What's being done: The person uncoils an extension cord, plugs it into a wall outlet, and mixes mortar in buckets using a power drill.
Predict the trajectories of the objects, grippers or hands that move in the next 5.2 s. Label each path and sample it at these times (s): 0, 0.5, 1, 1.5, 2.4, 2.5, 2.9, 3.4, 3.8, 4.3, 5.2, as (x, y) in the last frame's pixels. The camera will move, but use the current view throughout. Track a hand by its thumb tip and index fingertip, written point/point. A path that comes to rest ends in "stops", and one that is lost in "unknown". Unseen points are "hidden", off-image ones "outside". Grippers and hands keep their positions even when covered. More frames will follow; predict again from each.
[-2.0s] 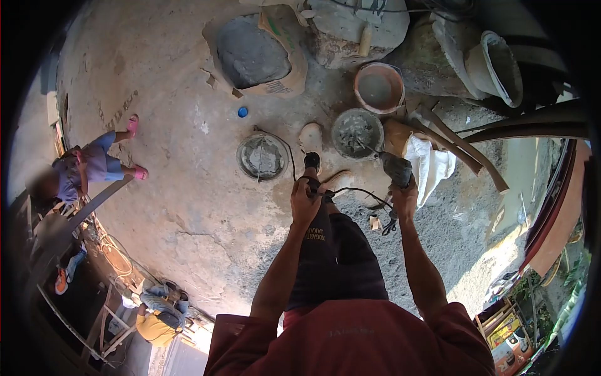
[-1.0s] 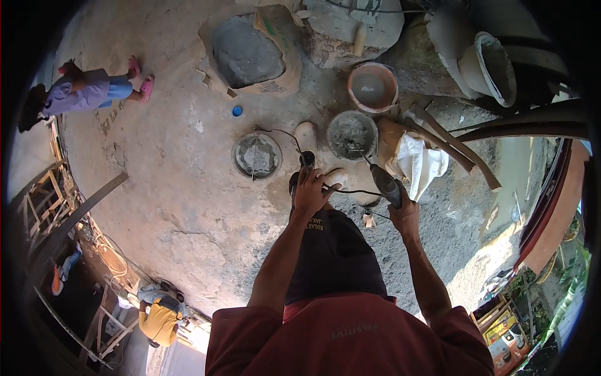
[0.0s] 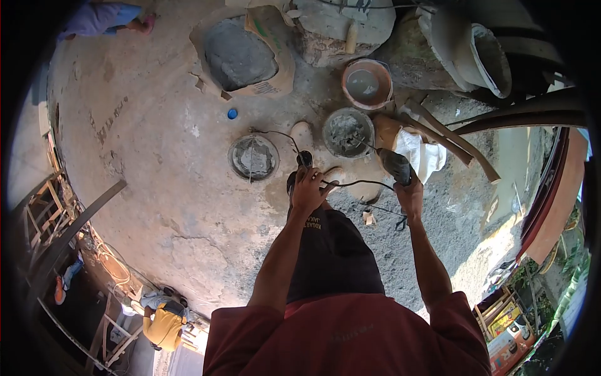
power drill with mixing paddle: (395, 166) (381, 162) (382, 168) (360, 179) (370, 168) (382, 160) (379, 163) (370, 164) (386, 161) (400, 180) (397, 172)
right hand: (398, 181)/(404, 165) (382, 177)/(386, 161) (387, 182)/(392, 160) (377, 192)/(368, 166) (373, 181)/(375, 162) (379, 171)/(381, 169) (381, 174)/(385, 165) (378, 179)/(380, 156) (387, 169)/(391, 162) (407, 197)/(412, 175) (393, 185)/(399, 175)

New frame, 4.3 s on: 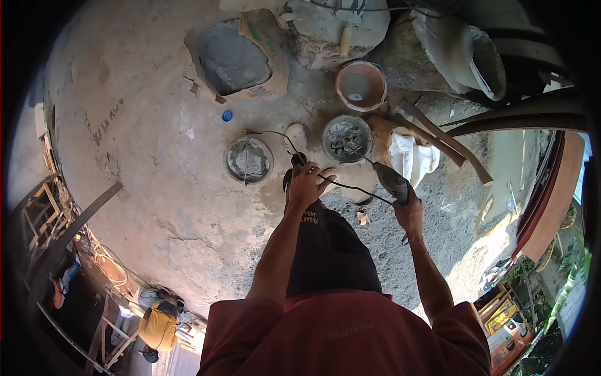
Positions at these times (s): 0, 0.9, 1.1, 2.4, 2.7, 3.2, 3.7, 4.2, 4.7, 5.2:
power drill with mixing paddle: (393, 182) (390, 174) (392, 181) (391, 174) (379, 162) (372, 174) (372, 167) (361, 168) (381, 165) (387, 161)
black power cord: (338, 184) (333, 185) (336, 186) (336, 182) (334, 182) (333, 183) (337, 178) (332, 176) (361, 188) (368, 187)
left hand: (331, 177)/(319, 171) (330, 182)/(317, 176) (332, 181)/(319, 174) (328, 182)/(319, 172) (328, 183)/(318, 174) (331, 182)/(321, 173) (331, 181)/(322, 172) (329, 176)/(318, 173) (355, 189)/(344, 189) (362, 186)/(351, 187)
right hand: (399, 200)/(405, 178) (386, 187)/(392, 177) (399, 195)/(407, 178) (397, 190)/(403, 169) (382, 173)/(387, 159) (378, 190)/(384, 170) (373, 184)/(378, 169) (372, 183)/(370, 158) (389, 176)/(388, 155) (395, 175)/(394, 158)

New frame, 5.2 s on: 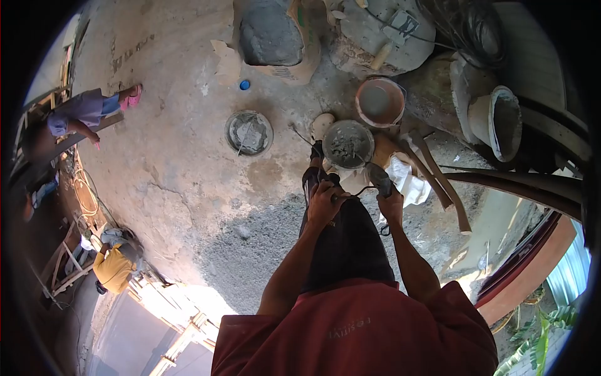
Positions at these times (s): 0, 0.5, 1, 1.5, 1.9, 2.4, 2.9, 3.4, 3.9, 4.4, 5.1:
power drill with mixing paddle: (378, 179) (377, 187) (373, 188) (389, 197) (393, 172) (389, 185) (395, 176) (395, 184) (404, 174) (393, 182) (390, 178)
left hand: (346, 193)/(336, 191) (345, 192)/(333, 191) (341, 185)/(329, 180) (349, 178)/(335, 176) (343, 187)/(329, 184) (358, 185)/(343, 182) (353, 184)/(339, 180) (353, 187)/(340, 181) (352, 185)/(336, 183) stops
right hand: (381, 194)/(385, 178) (381, 203)/(387, 184) (374, 204)/(380, 186) (389, 213)/(393, 203) (392, 183)/(395, 180) (394, 200)/(398, 184) (396, 189)/(399, 183) (402, 202)/(406, 184) (398, 184)/(399, 186) (398, 198)/(401, 185) (394, 194)/(396, 179)

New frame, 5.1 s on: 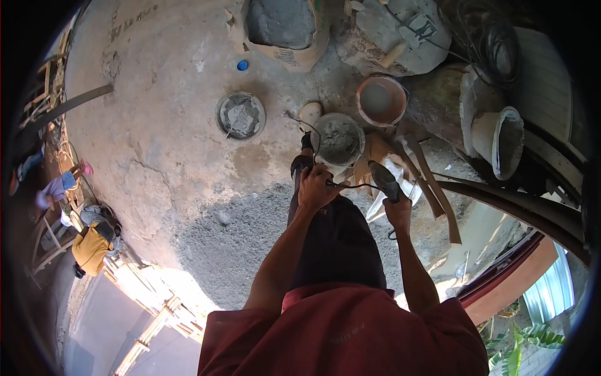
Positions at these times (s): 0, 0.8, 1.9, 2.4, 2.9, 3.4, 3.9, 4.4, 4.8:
power drill with mixing paddle: (385, 180) (376, 166) (377, 180) (381, 181) (374, 177) (366, 166) (378, 182) (379, 166) (366, 178)
right hand: (387, 197)/(391, 182) (373, 177)/(378, 166) (379, 196)/(384, 188) (383, 197)/(385, 191) (377, 194)/(380, 184) (369, 179)/(374, 165) (384, 200)/(387, 188) (372, 178)/(374, 177) (365, 191)/(371, 182)

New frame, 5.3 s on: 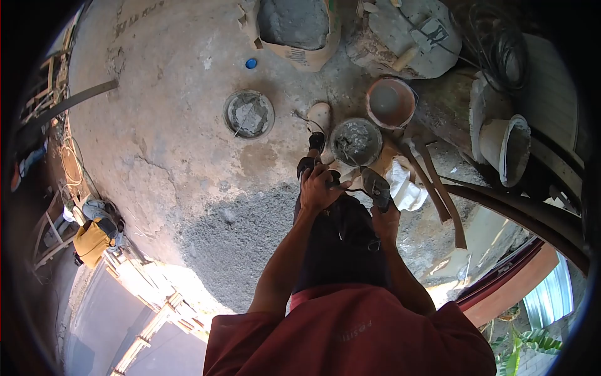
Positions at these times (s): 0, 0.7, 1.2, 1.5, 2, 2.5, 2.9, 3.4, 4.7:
power drill with mixing paddle: (377, 188) (395, 181) (392, 182) (388, 162) (387, 170) (387, 172) (399, 184) (397, 183) (384, 164)
right hand: (375, 204)/(380, 197) (391, 182)/(389, 183) (389, 197)/(394, 191) (387, 174)/(390, 170) (385, 186)/(390, 177) (386, 184)/(390, 180) (398, 197)/(401, 196) (395, 196)/(397, 197) (385, 181)/(389, 173)

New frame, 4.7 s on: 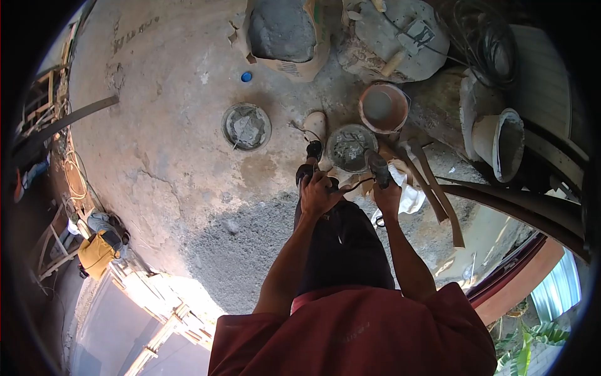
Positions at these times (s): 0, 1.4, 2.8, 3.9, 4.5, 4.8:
power drill with mixing paddle: (377, 168) (376, 169) (391, 158) (392, 173) (369, 175) (390, 173)
right hand: (379, 185)/(383, 177) (386, 184)/(386, 166) (388, 168)/(391, 169) (387, 184)/(387, 188) (376, 190)/(379, 180) (386, 184)/(388, 189)

